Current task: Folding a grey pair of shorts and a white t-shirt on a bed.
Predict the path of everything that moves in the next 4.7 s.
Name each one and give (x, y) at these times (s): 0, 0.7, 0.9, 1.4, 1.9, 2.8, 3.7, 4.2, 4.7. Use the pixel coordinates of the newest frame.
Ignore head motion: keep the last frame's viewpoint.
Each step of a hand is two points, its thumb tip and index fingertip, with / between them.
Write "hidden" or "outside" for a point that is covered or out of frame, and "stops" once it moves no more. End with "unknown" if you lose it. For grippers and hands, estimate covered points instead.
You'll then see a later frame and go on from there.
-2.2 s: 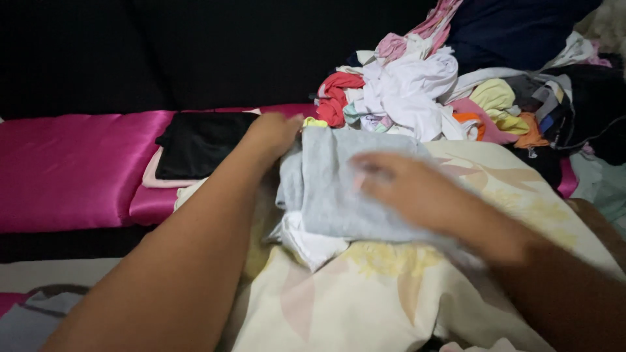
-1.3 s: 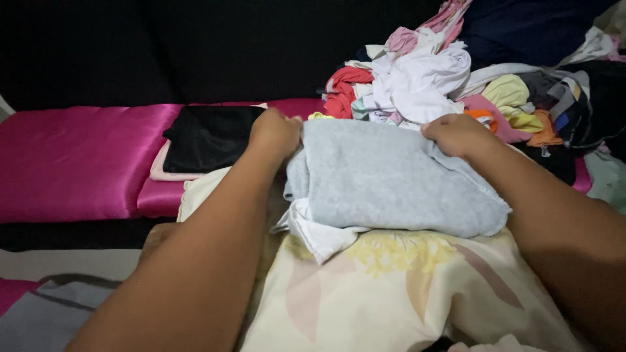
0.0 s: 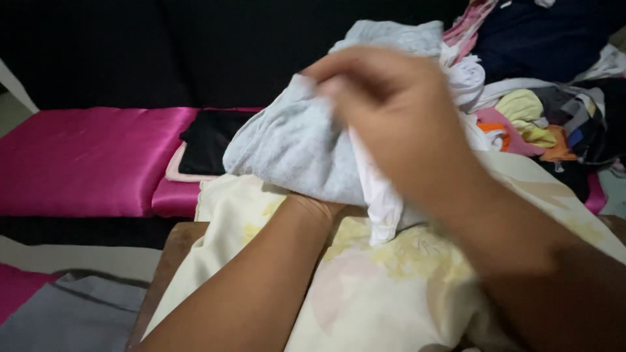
grey shorts: (313, 147) (344, 154) (344, 158) (354, 172) (351, 167) (353, 130) (318, 110) (325, 112) (317, 107)
left hand: (337, 120)/(369, 108) (291, 129)/(304, 127) (256, 127)/(268, 118) (305, 158)/(268, 144) (297, 152)/(279, 150) (336, 87)/(341, 77) (239, 69)/(270, 40) (250, 72)/(288, 43) (235, 78)/(273, 46)
right hand: (324, 88)/(310, 78) (414, 146)/(410, 140) (411, 150)/(407, 148) (421, 178)/(411, 180) (392, 171)/(390, 180) (430, 108)/(419, 111) (420, 103)/(410, 98) (394, 124)/(373, 108) (360, 135)/(348, 128)

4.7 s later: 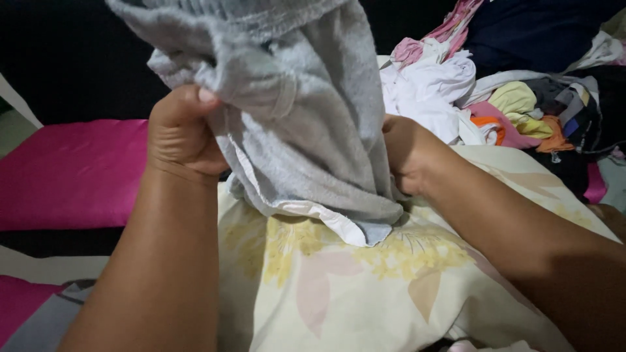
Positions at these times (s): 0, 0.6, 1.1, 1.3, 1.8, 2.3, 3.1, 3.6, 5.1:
grey shorts: (298, 117) (297, 121) (293, 118) (292, 117) (301, 111) (321, 125) (314, 127) (323, 121) (334, 130)
left hand: (207, 98)/(246, 62) (217, 32)/(246, 10) (196, 24)/(240, 14) (179, 26)/(227, 9) outside (282, 11)/outside (287, 62)/outside (286, 70)/(271, 2) (312, 56)/(300, 6)
right hand: (346, 141)/(334, 134) (370, 116)/(335, 113) (377, 120)/(360, 118) (389, 113)/(367, 114) (385, 129)/(374, 117) (350, 84)/(372, 57) (338, 97)/(345, 95) (384, 42)/(384, 48) outside

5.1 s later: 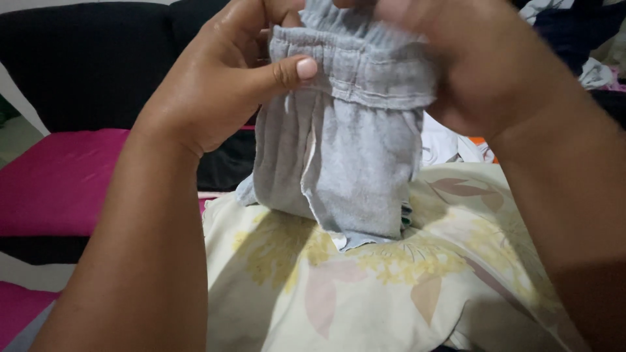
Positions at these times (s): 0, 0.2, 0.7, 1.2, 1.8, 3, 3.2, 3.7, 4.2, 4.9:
grey shorts: (340, 137) (343, 138) (345, 149) (330, 141) (333, 138) (314, 113) (292, 102) (241, 108) (223, 104) (224, 113)
left hand: (322, 66)/(312, 20) (316, 64)/(305, 40) (346, 61)/(338, 38) (304, 41)/(291, 38) (302, 25)/(291, 31) (255, 68)/(263, 39) (218, 74)/(227, 34) (143, 103)/(181, 81) (116, 95)/(148, 64) (118, 102)/(150, 81)
right hand: (373, 7)/(355, 2) (382, 44)/(361, 28) (360, 77)/(351, 82) (360, 131)/(350, 74) (382, 102)/(351, 66) unknown

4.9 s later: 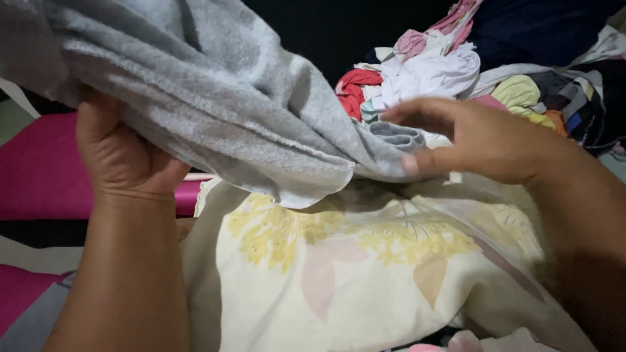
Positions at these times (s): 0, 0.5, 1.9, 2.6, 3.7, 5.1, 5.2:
grey shorts: (215, 98) (238, 108) (325, 122) (346, 169) (346, 132) (368, 177) (364, 178)
left hand: (101, 89)/(134, 65) (110, 106)/(145, 81) (251, 69)/(287, 93) (302, 130)/(299, 140) (283, 115)/(284, 119) (318, 217)/(322, 210) (309, 218)/(313, 214)
right hand: (409, 173)/(390, 126) (376, 103)/(384, 109) (380, 110)/(364, 91) (422, 147)/(412, 138) (431, 136)/(431, 143) (434, 181)/(420, 186) (432, 187)/(421, 190)

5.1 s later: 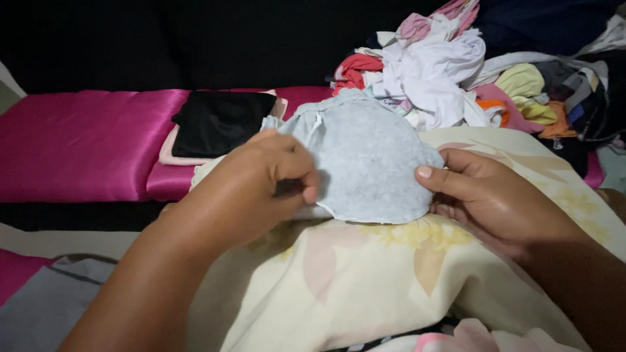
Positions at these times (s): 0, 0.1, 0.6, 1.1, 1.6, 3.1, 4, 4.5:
grey shorts: (357, 161) (353, 163) (321, 156) (333, 168) (336, 157) (233, 84) (130, 92) (131, 126)
left hand: (305, 201)/(310, 194) (297, 202)/(300, 198) (350, 176)/(338, 127) (297, 179)/(245, 137) (254, 149)/(271, 153) (212, 77)/(228, 70) (112, 80)/(125, 71) (99, 133)/(121, 153)
right hand: (422, 168)/(408, 172) (420, 173)/(409, 176) (337, 150)/(345, 106) (365, 168)/(384, 140) (383, 141)/(371, 148) (252, 59)/(254, 59) (159, 70)/(157, 73) (170, 104)/(174, 108)

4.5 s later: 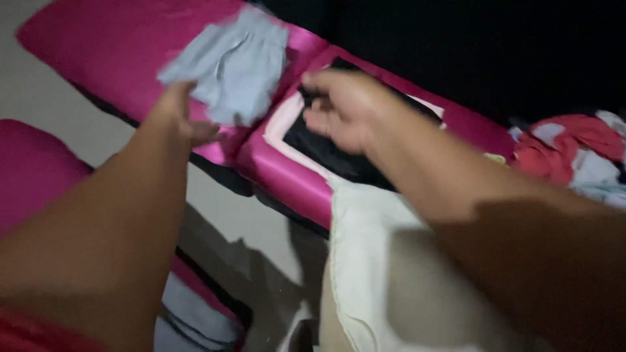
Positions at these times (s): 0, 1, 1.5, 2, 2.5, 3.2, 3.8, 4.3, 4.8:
grey shorts: (233, 66) (245, 49) (245, 59) (247, 81) (244, 87) (244, 87) (244, 87) (244, 87) (249, 87)
stack of folded black and pale pink clothes: (342, 137) (342, 137) (342, 137) (342, 137) (377, 109) (370, 132) (381, 137) (402, 132) (409, 138)
left hand: (193, 66)/(209, 96) (292, 100)/(282, 81) (275, 123)/(258, 99) (274, 146)/(266, 127) (347, 140)/(295, 130) (362, 149)/(336, 150) (331, 157)/(296, 152) (342, 145)/(313, 128) (259, 110)/(214, 97)
right hand: (307, 75)/(307, 80) (353, 85)/(348, 75) (356, 92)/(349, 83) (392, 102)/(381, 95) (421, 111)/(412, 112) (428, 123)/(421, 127) (406, 170)/(421, 174) (428, 178)/(435, 181) (404, 138)/(423, 115)

